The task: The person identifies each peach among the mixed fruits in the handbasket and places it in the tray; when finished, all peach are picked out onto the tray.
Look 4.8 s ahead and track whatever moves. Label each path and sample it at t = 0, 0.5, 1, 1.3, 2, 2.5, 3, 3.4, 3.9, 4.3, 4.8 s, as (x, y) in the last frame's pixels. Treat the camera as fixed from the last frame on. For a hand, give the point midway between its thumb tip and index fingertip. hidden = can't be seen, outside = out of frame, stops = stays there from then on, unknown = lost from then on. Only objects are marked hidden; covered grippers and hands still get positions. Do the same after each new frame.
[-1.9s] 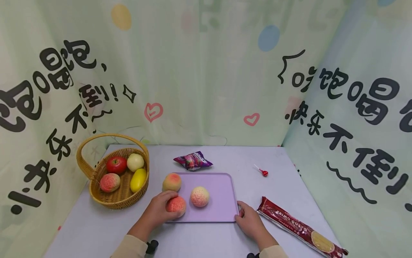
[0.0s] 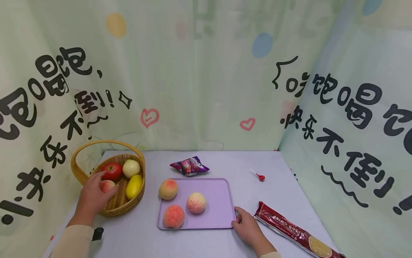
pink and cream peach: (106, 188) (106, 188) (107, 187) (107, 186) (108, 187) (108, 188) (108, 186) (111, 184) (120, 182) (127, 183) (143, 187)
left hand: (121, 178) (120, 182) (119, 187) (119, 187) (117, 186) (118, 185) (118, 183) (121, 182) (130, 180) (137, 181) (152, 186)

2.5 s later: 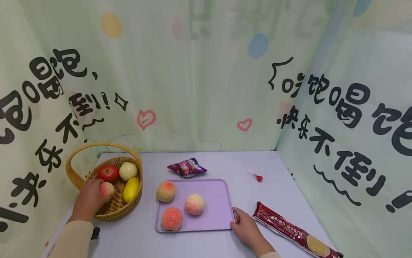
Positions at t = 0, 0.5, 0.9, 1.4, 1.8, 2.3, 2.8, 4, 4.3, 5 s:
pink and cream peach: (105, 191) (105, 189) (108, 187) (117, 185) (124, 186) (141, 190) (163, 198) (192, 217) stops
left hand: (115, 188) (115, 186) (118, 184) (127, 182) (135, 183) (150, 188) (172, 197) (201, 216) (204, 217) (205, 216)

